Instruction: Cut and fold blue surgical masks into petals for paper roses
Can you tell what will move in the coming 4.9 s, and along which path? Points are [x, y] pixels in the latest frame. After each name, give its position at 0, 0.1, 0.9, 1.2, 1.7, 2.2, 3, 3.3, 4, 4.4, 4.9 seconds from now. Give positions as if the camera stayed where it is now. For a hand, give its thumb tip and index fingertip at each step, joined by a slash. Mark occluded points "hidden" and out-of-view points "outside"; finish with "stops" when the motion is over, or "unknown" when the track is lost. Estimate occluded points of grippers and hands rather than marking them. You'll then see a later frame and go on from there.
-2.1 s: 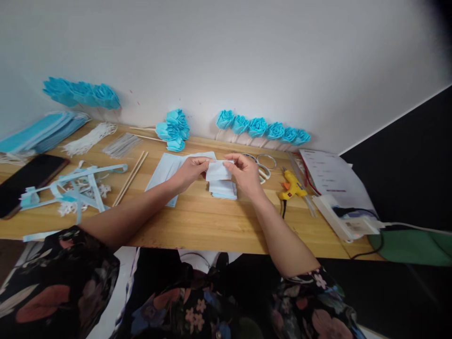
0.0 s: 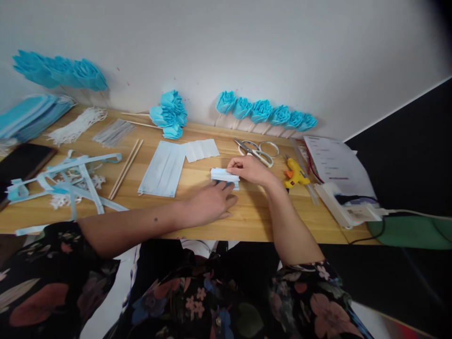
stack of light blue mask pieces: [229, 185] [229, 185] [224, 176] [223, 160] [227, 163] [229, 164] [226, 156] [226, 156] [186, 125] [198, 133] [222, 152]
left hand: [229, 213]/[231, 199] [228, 213]/[231, 200] [219, 157]/[217, 144] [216, 158]/[219, 144] [217, 167]/[220, 145] [222, 158]/[222, 152] [218, 148]/[220, 152] [216, 147]/[219, 152] [182, 116]/[185, 122] [196, 125]/[199, 132] [219, 147]/[219, 154]
right hand: [228, 171]/[229, 174] [228, 172]/[228, 173] [225, 169]/[227, 169] [222, 164]/[222, 154] [221, 168]/[217, 154] [225, 158]/[224, 145] [225, 150]/[234, 160] [227, 151]/[226, 151] [225, 161]/[224, 156] [220, 167]/[221, 163] [224, 149]/[234, 157]

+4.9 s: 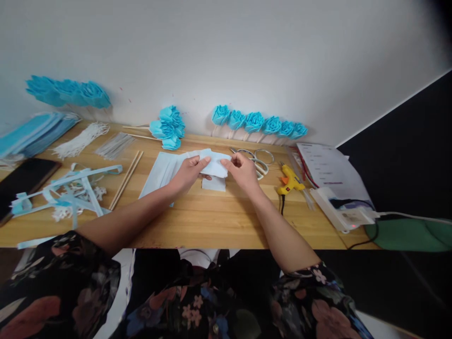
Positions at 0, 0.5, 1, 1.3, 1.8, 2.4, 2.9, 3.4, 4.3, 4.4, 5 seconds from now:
stack of light blue mask pieces: [213, 165] [201, 153] [188, 142] [190, 143] [190, 143] [191, 143] [192, 144] [212, 162] [213, 163] [213, 163] [187, 141]
light blue mask piece: hidden [221, 160] [214, 177] [214, 180] [213, 182] stops
left hand: [214, 157]/[215, 163] [199, 144]/[203, 150] [182, 133]/[186, 140] [185, 133]/[189, 142] [185, 134]/[190, 142] [185, 134]/[191, 143] [186, 135]/[191, 144] [209, 153]/[211, 160] [210, 154]/[212, 160] [210, 154]/[211, 159] [181, 132]/[183, 137]
right hand: [220, 159]/[230, 166] [228, 157]/[228, 159] [218, 172]/[222, 175] [217, 176]/[220, 179] [218, 176]/[221, 180] [218, 178]/[220, 180] [212, 186]/[211, 182] [227, 155]/[228, 162] [224, 163]/[221, 154] [225, 163]/[221, 153] [222, 169]/[226, 175]

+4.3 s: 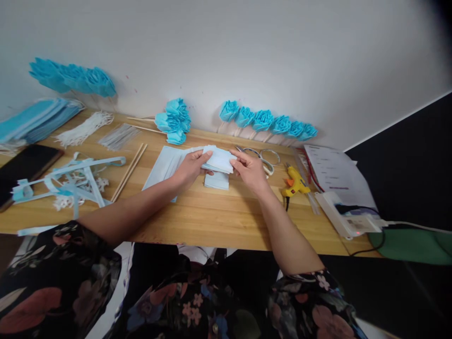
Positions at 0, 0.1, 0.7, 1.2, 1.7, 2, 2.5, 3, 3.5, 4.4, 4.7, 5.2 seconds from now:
stack of light blue mask pieces: [218, 160] [219, 160] [193, 136] [196, 137] [197, 138] [200, 140] [218, 162] [201, 143] [196, 140] [198, 141] stops
light blue mask piece: hidden hidden [222, 170] [216, 181] [217, 181] [217, 180] [217, 181] [217, 181] hidden hidden hidden hidden
light blue mask piece: hidden hidden hidden hidden hidden hidden hidden [227, 156] [218, 178] stops
left hand: [217, 150]/[217, 156] [217, 151]/[217, 156] [188, 126]/[189, 131] [191, 128]/[191, 134] [191, 128]/[192, 135] [195, 130]/[195, 136] [218, 151]/[217, 157] [199, 134]/[198, 140] [194, 130]/[194, 136] [195, 131]/[195, 136] [194, 132]/[195, 137] [198, 134]/[198, 141]
right hand: [230, 160]/[227, 151] [231, 161]/[227, 151] [228, 167]/[232, 173] [222, 176]/[228, 184] [223, 175]/[226, 179] [224, 174]/[227, 174] [227, 156]/[233, 165] [239, 154]/[238, 158] [222, 171]/[224, 174] [222, 175]/[223, 177] [222, 176]/[223, 176] [223, 171]/[226, 172]

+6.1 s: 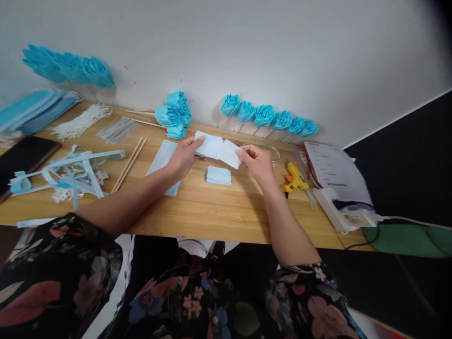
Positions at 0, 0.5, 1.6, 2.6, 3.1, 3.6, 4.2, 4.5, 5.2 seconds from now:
stack of light blue mask pieces: [208, 146] [203, 144] [204, 144] [205, 145] [205, 145] [205, 145] [219, 158] [218, 156] [209, 146]
light blue mask piece: [230, 154] [235, 158] [219, 176] stops
left hand: [207, 135]/[206, 143] [201, 133]/[200, 140] [203, 134]/[202, 142] [202, 134]/[202, 143] [203, 134]/[203, 142] [203, 134]/[202, 142] [219, 148]/[215, 157] [217, 146]/[215, 155] [206, 136]/[204, 146]
right hand: [236, 152]/[236, 153] [240, 155]/[241, 157] [221, 170]/[221, 170] [214, 169]/[215, 170] [215, 168]/[217, 170] [214, 170]/[214, 172] [222, 154]/[230, 163] [226, 153]/[227, 161] [241, 146]/[240, 153]

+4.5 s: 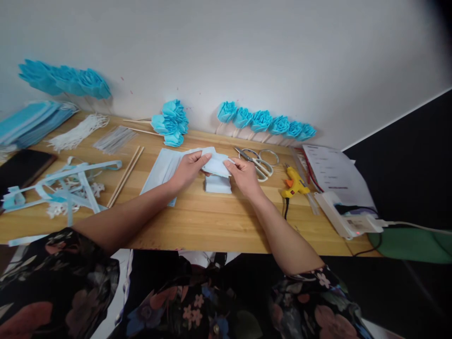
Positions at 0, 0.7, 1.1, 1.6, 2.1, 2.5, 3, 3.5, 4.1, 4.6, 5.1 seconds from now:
stack of light blue mask pieces: [216, 164] [206, 153] [202, 150] [203, 152] [204, 152] [204, 152] [218, 167] [203, 150] [198, 148] stops
light blue mask piece: hidden [231, 150] [222, 173] [219, 181] [218, 184] [217, 184] [217, 184] [217, 184] [217, 184] hidden hidden
light blue mask piece: hidden hidden hidden hidden hidden hidden hidden [232, 157] [229, 163] [219, 181] [219, 182]
left hand: [214, 154]/[213, 162] [203, 144]/[202, 154] [199, 140]/[197, 151] [199, 141]/[199, 150] [200, 141]/[199, 152] [200, 141]/[199, 152] [216, 157]/[211, 168] [200, 141]/[198, 150] [193, 137]/[193, 145] stops
right hand: [224, 161]/[225, 168] [239, 153]/[238, 160] [230, 169]/[230, 172] [223, 177]/[220, 171] [223, 181]/[222, 176] [220, 181]/[216, 180] [221, 163]/[228, 169] [237, 157]/[235, 156] [234, 160]/[235, 163] [218, 176]/[222, 179] [221, 178]/[221, 179]

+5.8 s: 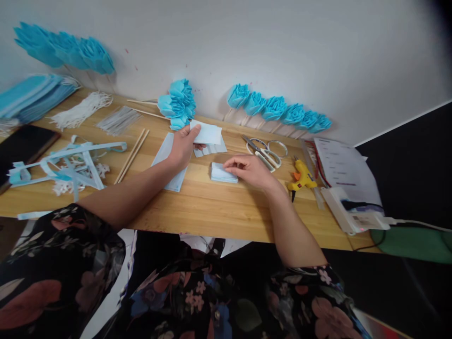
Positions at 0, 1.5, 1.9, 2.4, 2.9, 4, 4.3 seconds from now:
light blue mask piece: hidden [263, 150] [239, 152] [225, 166] [224, 170] stops
right hand: [225, 169]/[223, 170] [266, 145]/[260, 148] [244, 149]/[245, 151] [227, 164]/[227, 162] [228, 167]/[229, 163] [227, 177]/[225, 177] [226, 179]/[224, 177]

